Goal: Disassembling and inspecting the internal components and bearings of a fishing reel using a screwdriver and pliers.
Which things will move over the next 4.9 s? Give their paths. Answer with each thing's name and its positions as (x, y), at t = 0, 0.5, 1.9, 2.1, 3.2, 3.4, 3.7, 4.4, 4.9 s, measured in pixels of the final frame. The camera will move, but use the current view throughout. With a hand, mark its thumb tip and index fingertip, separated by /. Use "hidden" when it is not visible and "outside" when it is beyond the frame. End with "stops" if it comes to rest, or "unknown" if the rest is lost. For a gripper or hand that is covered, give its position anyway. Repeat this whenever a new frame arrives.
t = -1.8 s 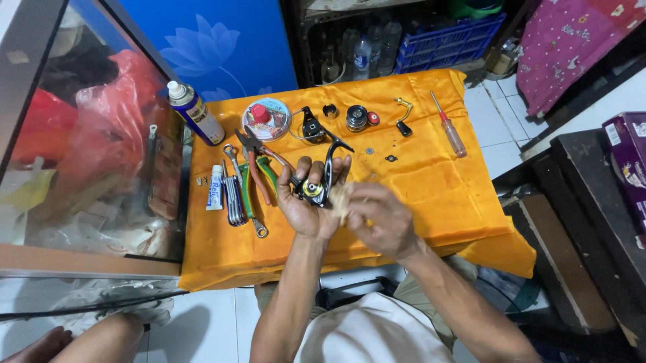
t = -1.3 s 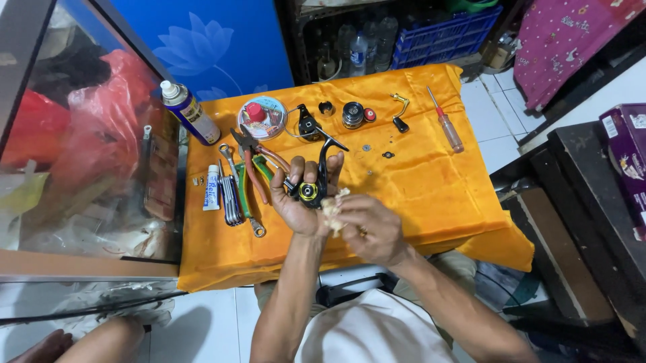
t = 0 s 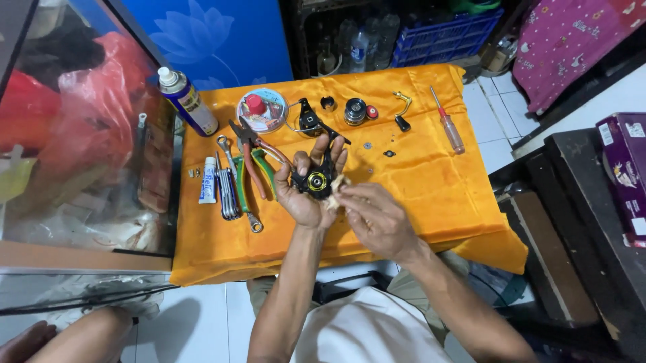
black and gold fishing reel body: (317, 183) (329, 171) (330, 171) (341, 174) (329, 183) (337, 182) (330, 179) (322, 178) (324, 183)
crumpled beige rag: (335, 194) (318, 182) (438, 185) (436, 191) (405, 187) (375, 207) (360, 199) (336, 202) (336, 198)
left hand: (286, 164)/(305, 176) (294, 161)/(313, 166) (294, 157)/(314, 164) (306, 159)/(327, 165) (289, 174)/(314, 176) (302, 172)/(326, 172) (299, 170)/(321, 166) (293, 164)/(314, 164) (297, 168)/(317, 166)
right hand: (348, 208)/(336, 198) (329, 207)/(313, 197) (457, 174)/(437, 165) (444, 176)/(437, 170) (415, 170)/(408, 173) (410, 161)/(394, 198) (374, 200)/(353, 164) (334, 225)/(354, 177) (334, 219)/(328, 207)

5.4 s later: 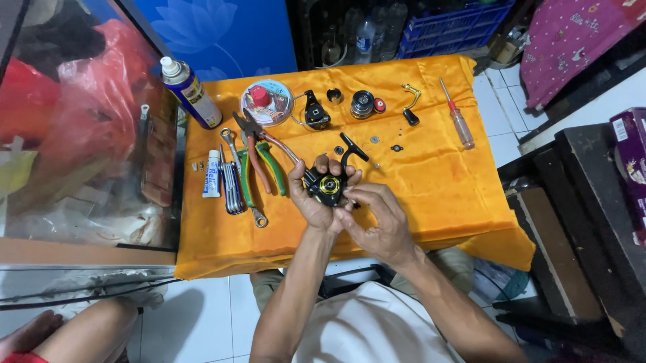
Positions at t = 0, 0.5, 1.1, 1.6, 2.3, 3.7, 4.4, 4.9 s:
black and gold fishing reel body: (329, 187) (330, 191) (315, 184) (308, 185) (306, 186) (315, 184) (319, 183) (326, 183)
crumpled beige rag: (345, 204) (336, 203) (324, 202) hidden hidden hidden hidden hidden
red-handled screwdriver: (455, 113) (455, 113) (455, 113) (455, 114) (396, 207) (383, 217) (384, 218) (390, 212)
left hand: (297, 163)/(321, 172) (278, 172)/(326, 179) (280, 167)/(313, 172) (283, 159)/(312, 173) (285, 158)/(316, 175) (304, 159)/(329, 174) (313, 160)/(335, 176) (317, 160)/(339, 178)
right hand: (338, 210)/(344, 194) (333, 210)/(344, 196) (440, 146)/(454, 136) (461, 136)/(470, 127) (411, 218)/(404, 203) (404, 234)/(394, 216) (388, 226)/(372, 211) (390, 224)/(391, 207)

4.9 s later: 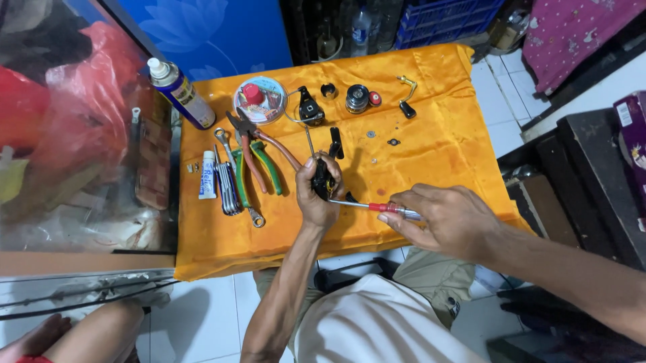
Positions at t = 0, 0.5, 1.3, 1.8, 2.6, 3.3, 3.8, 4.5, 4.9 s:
black and gold fishing reel body: (323, 180) (316, 178) (324, 177) (323, 170) (303, 178) (301, 177) (303, 182) (307, 185) (309, 185)
red-handled screwdriver: (389, 208) (386, 205) (399, 198) (346, 190) (375, 216) (390, 216) (382, 227) stops
left hand: (313, 157)/(336, 175) (301, 154)/(329, 168) (302, 152)/(329, 157) (295, 155)/(323, 151) (279, 152)/(308, 161) (287, 150)/(307, 160) (284, 154)/(315, 158) (287, 158)/(320, 164) (287, 160)/(322, 167)
right hand: (389, 220)/(390, 203) (384, 221)/(386, 197) (405, 202)/(394, 191) (330, 197)/(338, 193) (381, 224)/(372, 209) (394, 229)/(391, 211) (386, 239)/(383, 222) stops

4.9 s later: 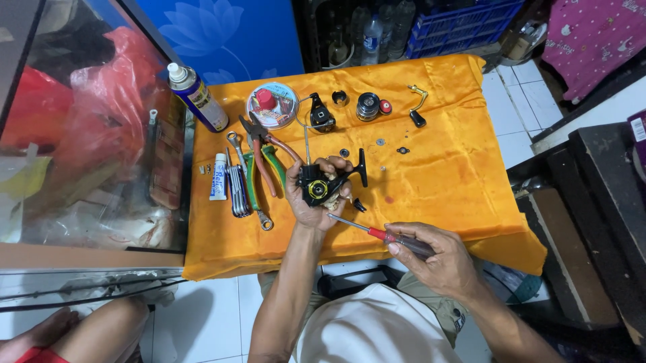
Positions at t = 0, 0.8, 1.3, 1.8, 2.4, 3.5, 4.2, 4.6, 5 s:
black and gold fishing reel body: (317, 190) (322, 191) (324, 190) (327, 186) (327, 185) (325, 183) (328, 183) (323, 182) (329, 182)
red-handled screwdriver: (387, 236) (386, 234) (386, 222) (389, 217) (395, 219) (386, 214) (391, 218) (378, 212) (392, 213)
left hand: (296, 164)/(330, 172) (302, 164)/(334, 182) (310, 162)/(339, 179) (318, 159)/(343, 175) (318, 157)/(342, 170) (315, 158)/(340, 167) (320, 161)/(344, 169) (315, 161)/(340, 169) (320, 158)/(345, 169)
right hand: (389, 249)/(388, 232) (391, 246)/(386, 228) (394, 233)/(386, 218) (399, 227)/(390, 210) (404, 229)/(396, 214) (399, 226)/(378, 214) (386, 220)/(369, 204) (398, 228)/(372, 215) (385, 232)/(398, 200)

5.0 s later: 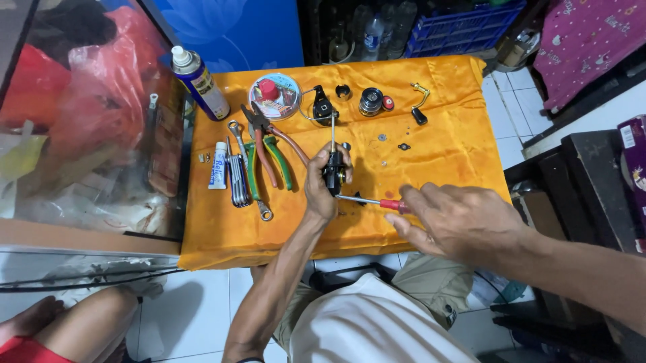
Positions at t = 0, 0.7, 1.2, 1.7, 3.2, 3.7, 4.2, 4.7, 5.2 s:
black and gold fishing reel body: (334, 174) (330, 175) (326, 173) (329, 173) (324, 170) (326, 169) (325, 167) (327, 165) (332, 161)
red-handled screwdriver: (399, 206) (394, 201) (391, 199) (395, 198) (392, 191) (394, 187) (393, 187) (393, 183) (398, 180)
left hand: (326, 151)/(350, 162) (319, 150)/(344, 159) (315, 148)/(339, 158) (318, 147)/(342, 158) (312, 148)/(333, 157) (313, 148)/(335, 156) (311, 146)/(335, 155) (313, 144)/(335, 155) (318, 141)/(340, 150)
right hand: (392, 225)/(404, 193) (391, 210)/(413, 201) (390, 210)/(409, 203) (392, 210)/(413, 200) (385, 204)/(417, 192) (392, 205)/(415, 171) (384, 203)/(422, 190) (389, 199)/(415, 182) (396, 194)/(414, 175)

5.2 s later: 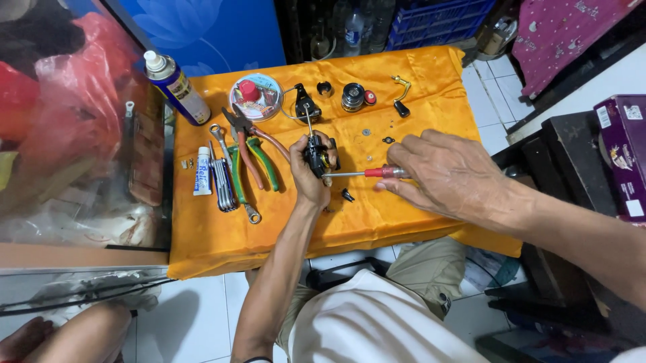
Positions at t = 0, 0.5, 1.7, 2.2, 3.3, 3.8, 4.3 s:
black and gold fishing reel body: (317, 157) (320, 155) (338, 155) (339, 154) (315, 157) (294, 154) (355, 139)
crumpled beige rag: hidden hidden (348, 186) (349, 181) (324, 181) (312, 173) (363, 155)
red-handled screwdriver: (383, 172) (388, 169) (350, 196) (355, 194) (388, 188) (405, 176) (377, 158)
left hand: (302, 137)/(324, 145) (306, 132)/(329, 140) (326, 134)/(350, 141) (328, 133)/(350, 141) (299, 136)/(323, 141) (275, 135)/(300, 135) (320, 133)/(370, 120)
right hand: (381, 186)/(398, 166) (395, 179)/(400, 161) (349, 186)/(346, 171) (350, 178)/(346, 167) (380, 187)/(382, 179) (399, 185)/(397, 179) (354, 164)/(371, 149)

